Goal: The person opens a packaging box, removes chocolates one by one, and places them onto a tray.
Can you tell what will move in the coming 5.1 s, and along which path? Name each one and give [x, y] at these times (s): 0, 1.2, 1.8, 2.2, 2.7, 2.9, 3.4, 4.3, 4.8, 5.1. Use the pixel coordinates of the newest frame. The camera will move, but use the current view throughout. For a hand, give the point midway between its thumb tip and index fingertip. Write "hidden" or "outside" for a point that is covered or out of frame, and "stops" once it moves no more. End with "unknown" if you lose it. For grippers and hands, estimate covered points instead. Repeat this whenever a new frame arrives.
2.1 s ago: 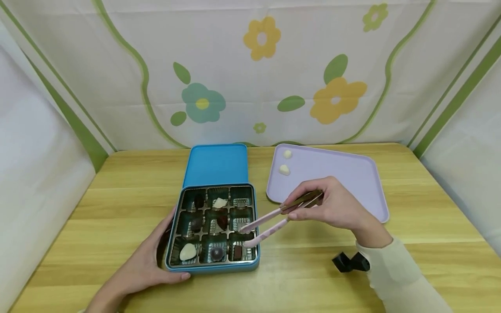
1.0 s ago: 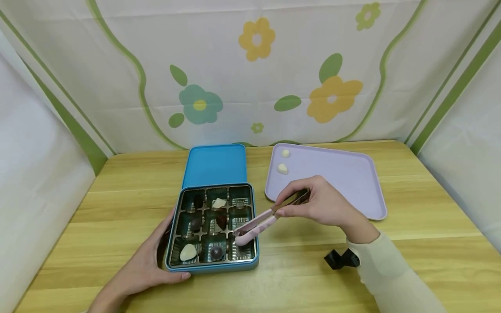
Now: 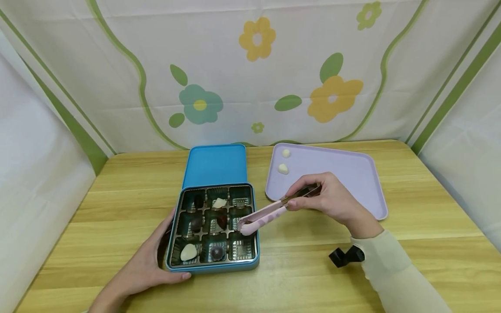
pink-tipped metal tongs: [281, 206] [309, 181] [312, 178] [310, 180] [308, 177] [302, 176] [291, 179] [267, 188] [254, 188] [252, 187]
right hand: [289, 203] [314, 177] [319, 173] [316, 175] [314, 172] [308, 173] [297, 178] [272, 186] [256, 186] [254, 185]

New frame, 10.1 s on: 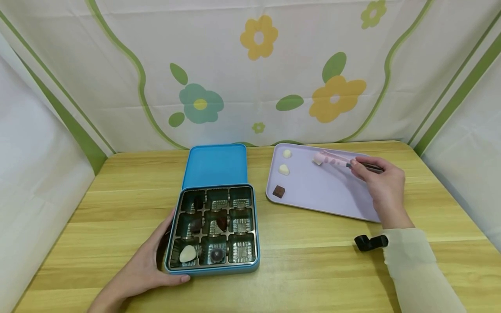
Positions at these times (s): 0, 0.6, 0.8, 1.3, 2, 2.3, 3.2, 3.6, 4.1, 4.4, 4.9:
pink-tipped metal tongs: [348, 163] [352, 165] [353, 164] [356, 163] [357, 162] [354, 160] [329, 162] [314, 166] [270, 196] [252, 209] [230, 216]
right hand: [356, 160] [359, 161] [361, 160] [366, 160] [367, 158] [365, 156] [337, 159] [320, 164] [277, 193] [254, 208] [228, 217]

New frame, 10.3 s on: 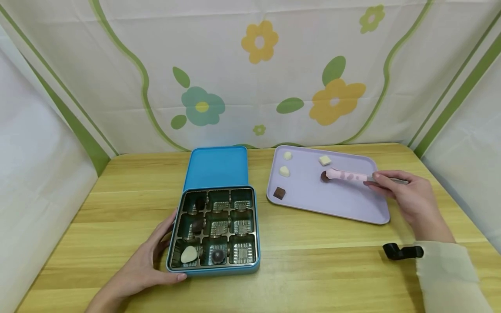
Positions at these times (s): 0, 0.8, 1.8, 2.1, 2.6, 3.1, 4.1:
pink-tipped metal tongs: [367, 178] [365, 176] [366, 175] [358, 173] [322, 181] [281, 206] [231, 236]
right hand: [377, 175] [376, 173] [376, 171] [368, 169] [330, 180] [287, 204] [231, 237]

